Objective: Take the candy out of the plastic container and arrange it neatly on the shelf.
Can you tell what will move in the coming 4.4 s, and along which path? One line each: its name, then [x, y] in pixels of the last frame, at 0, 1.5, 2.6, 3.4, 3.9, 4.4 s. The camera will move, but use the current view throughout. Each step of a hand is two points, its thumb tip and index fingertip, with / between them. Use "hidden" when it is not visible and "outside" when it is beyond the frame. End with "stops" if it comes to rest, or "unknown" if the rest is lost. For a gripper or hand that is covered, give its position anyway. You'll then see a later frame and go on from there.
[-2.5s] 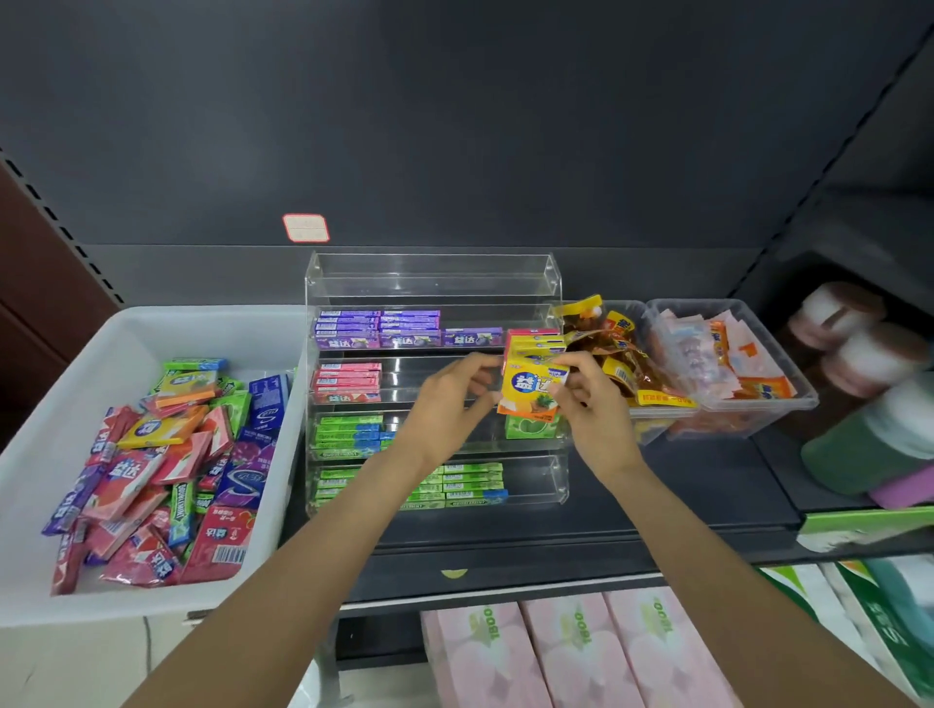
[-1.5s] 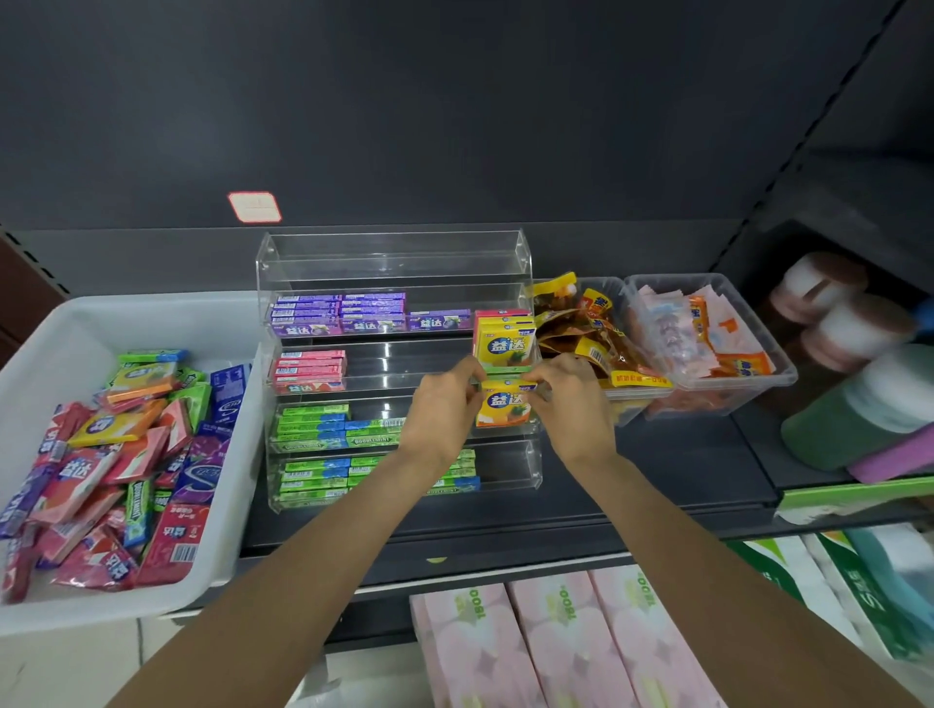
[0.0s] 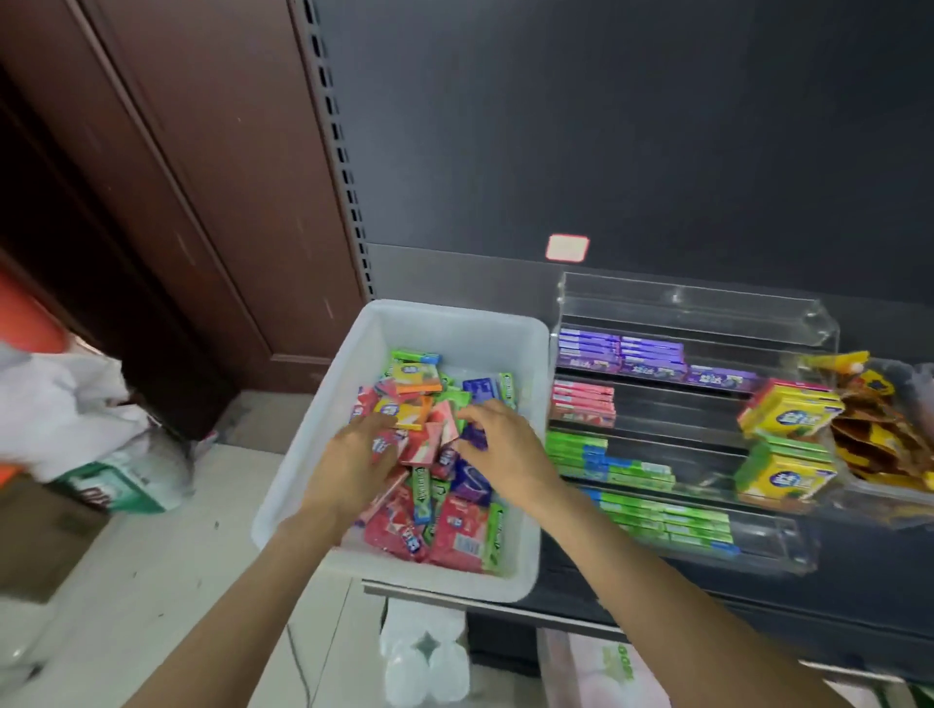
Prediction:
green and blue Doublemint stick pack: [422, 495] [396, 439] [541, 390] [602, 410] [612, 418] [608, 428]
green gum stick pack: hidden [422, 481] [601, 417] [648, 457] [661, 458] [632, 458]
left hand: [393, 443]/[393, 420] [382, 451]/[383, 429] [538, 404]/[532, 387] [606, 417]/[597, 404] [617, 423]/[608, 407] [609, 429]/[608, 415]
right hand: [453, 437]/[450, 408] [441, 481]/[430, 458] [625, 419]/[632, 397] [651, 451]/[632, 432] [686, 465]/[670, 446] [662, 463]/[636, 436]

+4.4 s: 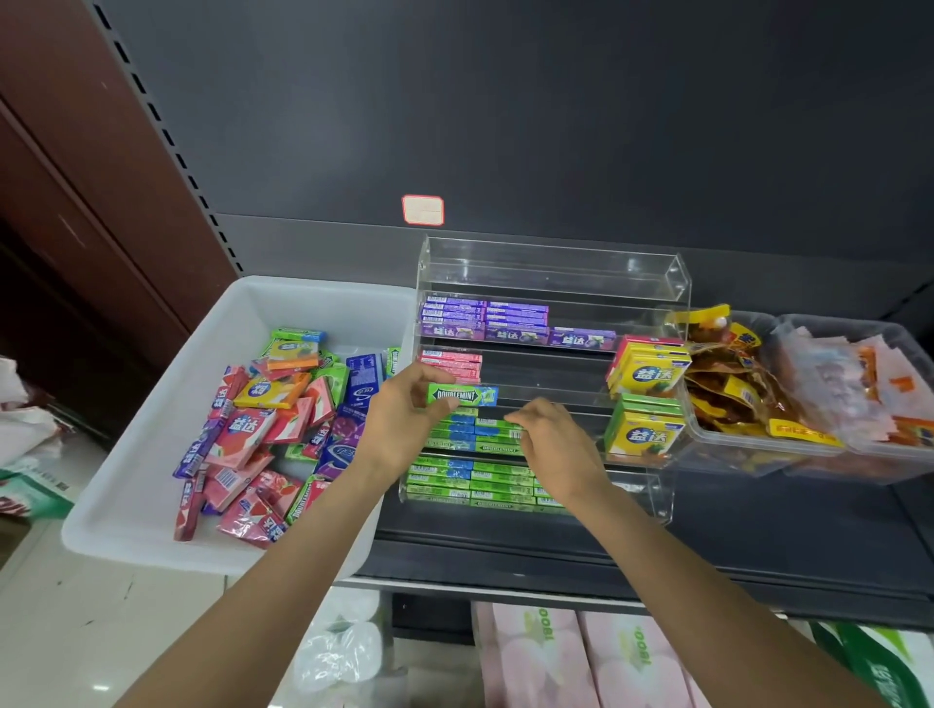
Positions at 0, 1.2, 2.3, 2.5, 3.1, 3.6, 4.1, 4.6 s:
green and blue Doublemint stick pack: [463, 396] [514, 412] [500, 416] [496, 414] [509, 415] [509, 415] [509, 415] hidden
green Doublemint gum box: [333, 381] [333, 381] [333, 381] [333, 381] [333, 381] [329, 375] [344, 373] [371, 331]
yellow-orange gum box: [292, 356] [292, 356] [292, 356] [292, 356] [292, 356] [291, 352] [303, 363] [349, 373]
left hand: [457, 397]/[455, 382] [443, 436]/[484, 401] [457, 429]/[479, 403] [468, 418]/[479, 385] [233, 373]/[246, 356] [273, 385]/[287, 346] [260, 355]/[284, 346] [314, 325]/[327, 327]
right hand: [525, 427]/[504, 403] [544, 421]/[533, 397] [519, 428]/[526, 406] [510, 422]/[515, 400] [311, 359]/[307, 350] [317, 375]/[333, 358] [337, 358]/[347, 347] [383, 334]/[364, 282]

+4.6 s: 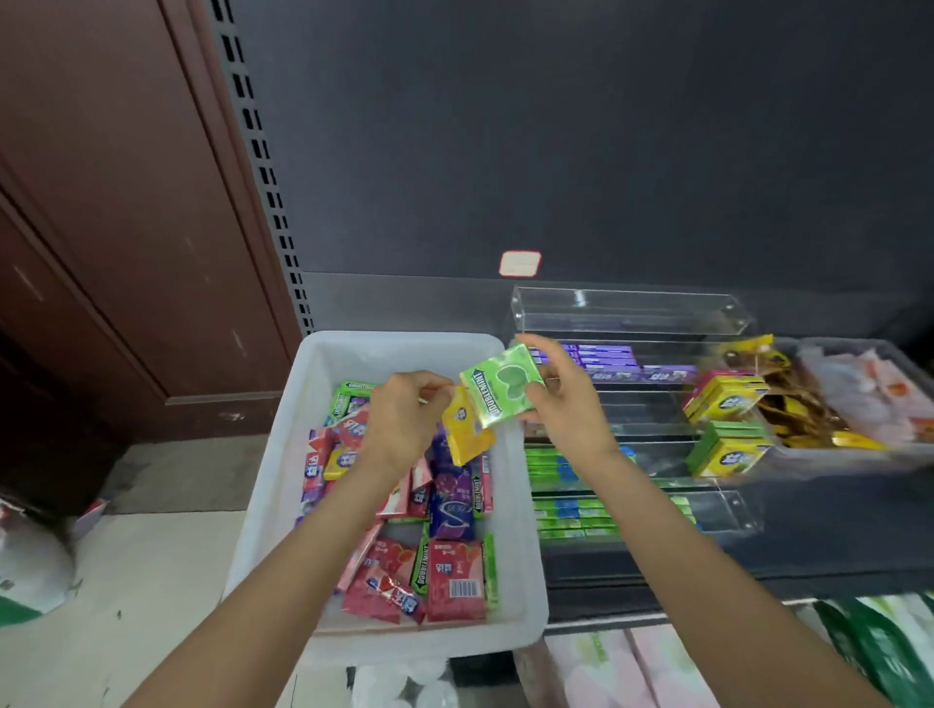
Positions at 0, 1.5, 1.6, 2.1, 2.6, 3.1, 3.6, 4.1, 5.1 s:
green Doublemint gum box: [504, 385] [742, 463] [739, 463] [734, 462] [731, 463] [733, 461] [736, 464] [726, 464] [741, 463]
yellow-orange gum box: [466, 426] [694, 442] [694, 444] [688, 442] [689, 443] [698, 442] [708, 442] [709, 436] [758, 391]
left hand: [446, 384]/[455, 384] [699, 410]/[694, 405] [697, 412]/[692, 407] [691, 410]/[686, 405] [691, 411]/[685, 404] [700, 411]/[696, 405] [708, 412]/[706, 404] [709, 406]/[706, 397] [755, 394]/[751, 343]
right hand: [525, 389]/[509, 341] [770, 454]/[759, 426] [766, 453]/[758, 420] [755, 448]/[755, 409] [750, 452]/[747, 416] [766, 451]/[757, 433] [759, 457]/[741, 424] [749, 473]/[723, 427] [787, 397]/[786, 357]

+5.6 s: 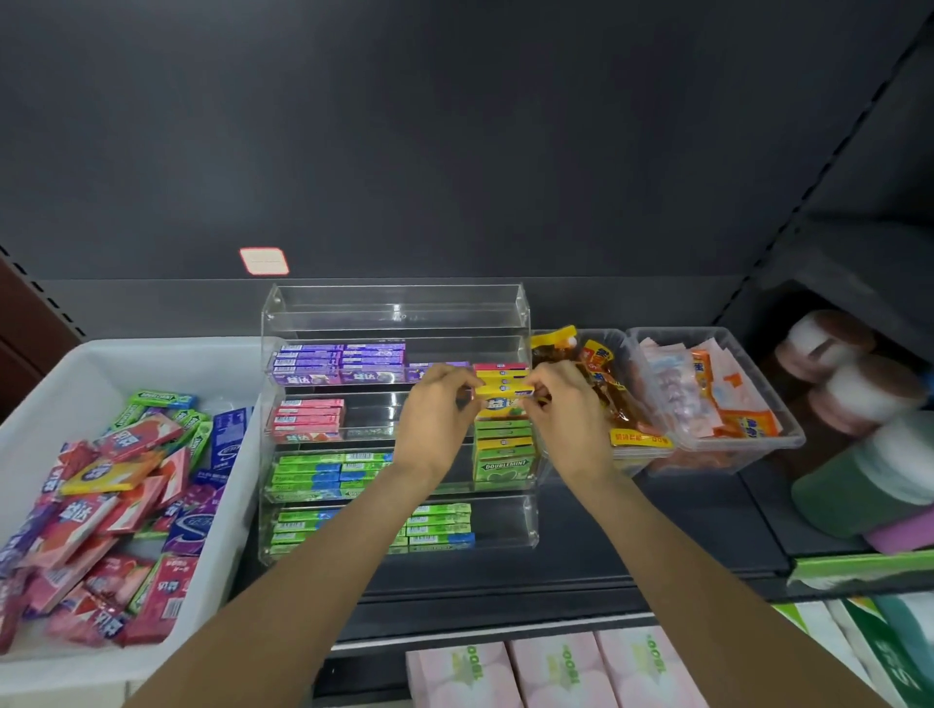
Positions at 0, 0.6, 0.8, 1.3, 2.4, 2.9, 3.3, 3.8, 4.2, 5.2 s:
pink-red gum box: [174, 473] [174, 473] [174, 473] [174, 473] [174, 473] [164, 472] [168, 465] [179, 451] [187, 420] [507, 305]
pink-red gum box: [133, 504] [133, 504] [133, 504] [133, 504] [133, 504] [133, 504] [128, 515] [152, 507] [116, 456] [412, 321]
left hand: [483, 398]/[479, 380] [484, 401]/[472, 378] [486, 396]/[472, 363] [485, 391]/[478, 366] [106, 473]/[114, 455] [86, 501]/[105, 458] [102, 507]/[111, 459] [133, 537]/[170, 482] [95, 436]/[114, 430] [379, 298]/[378, 300]
right hand: [521, 396]/[524, 379] [525, 400]/[534, 364] [514, 403]/[525, 359] [521, 385]/[527, 362] [173, 448]/[170, 438] [147, 470]/[171, 435] [166, 444]/[173, 428] [183, 426]/[195, 416] [197, 409]/[206, 402] [520, 297]/[534, 284]

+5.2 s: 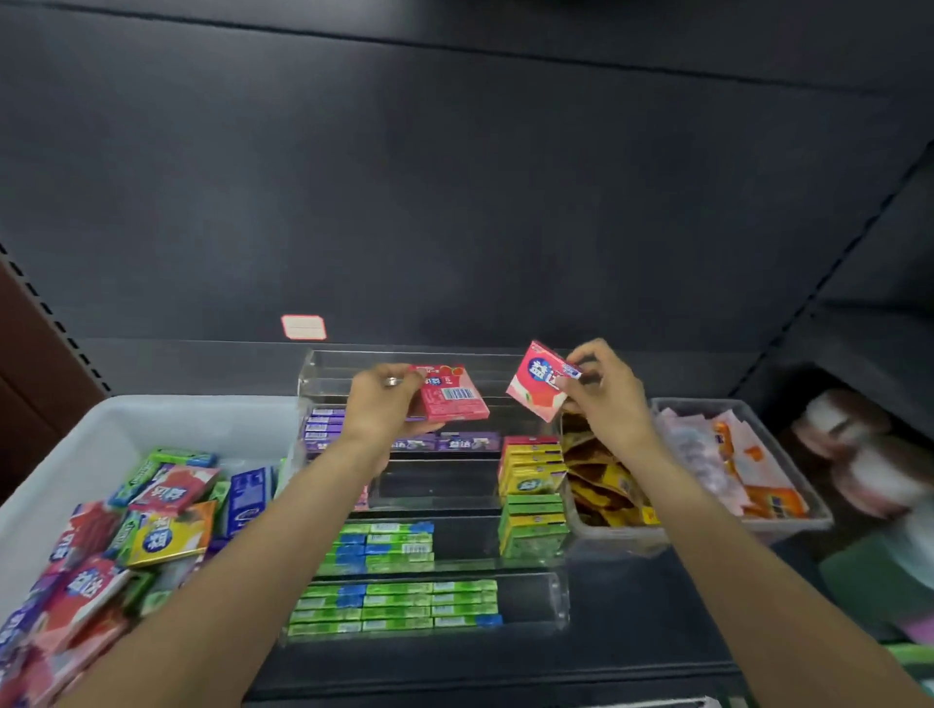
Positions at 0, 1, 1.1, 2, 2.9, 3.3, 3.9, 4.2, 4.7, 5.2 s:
pink-red gum box: [543, 381] [519, 400] [523, 398] [530, 404] [531, 391] stops
pink-red gum box: [451, 394] [459, 394] [460, 393] [480, 404] [526, 404] stops
left hand: [421, 372]/[418, 372] [437, 367]/[435, 367] [437, 366]/[434, 366] [456, 377]/[456, 382] [510, 396]/[505, 368] [517, 393]/[517, 362] [524, 397]/[517, 367] [523, 400]/[517, 364] [416, 430]/[421, 413] [95, 560]/[106, 534]
right hand: [557, 374]/[571, 362] [530, 385]/[534, 368] [534, 381]/[539, 362] [543, 385]/[545, 358] [537, 386]/[540, 368] [543, 398]/[545, 378] [548, 402]/[539, 369] [544, 404]/[540, 365] [438, 431]/[424, 416] [179, 515]/[167, 515]

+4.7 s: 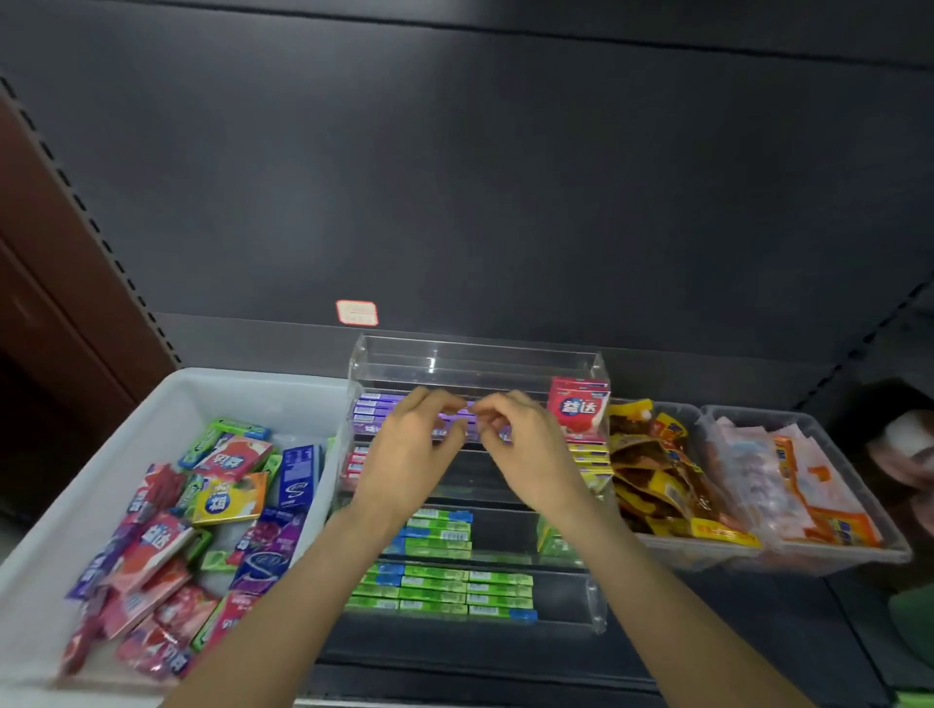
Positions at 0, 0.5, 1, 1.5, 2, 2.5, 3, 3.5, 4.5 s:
yellow-orange gum box: [229, 499] [229, 499] [220, 500] [230, 506] [245, 461] [399, 414] [528, 408] [581, 401] [574, 417]
pink-red gum box: [147, 552] [150, 549] [153, 546] [140, 508] [135, 461] [321, 406] [491, 410] [512, 385] [522, 391]
left hand: [460, 420]/[465, 403] [162, 516]/[172, 494] [168, 562]/[182, 501] [144, 520]/[159, 498] [138, 456]/[153, 431] [341, 408]/[355, 386] [496, 409]/[511, 373] [500, 371]/[503, 351] [511, 373]/[509, 353]
right hand: [482, 423]/[468, 407] [236, 482]/[226, 481] [214, 529]/[219, 473] [215, 523]/[229, 480] [236, 465]/[250, 429] [376, 422]/[399, 381] [525, 391]/[535, 366] [610, 383]/[600, 372] [601, 403]/[600, 388]

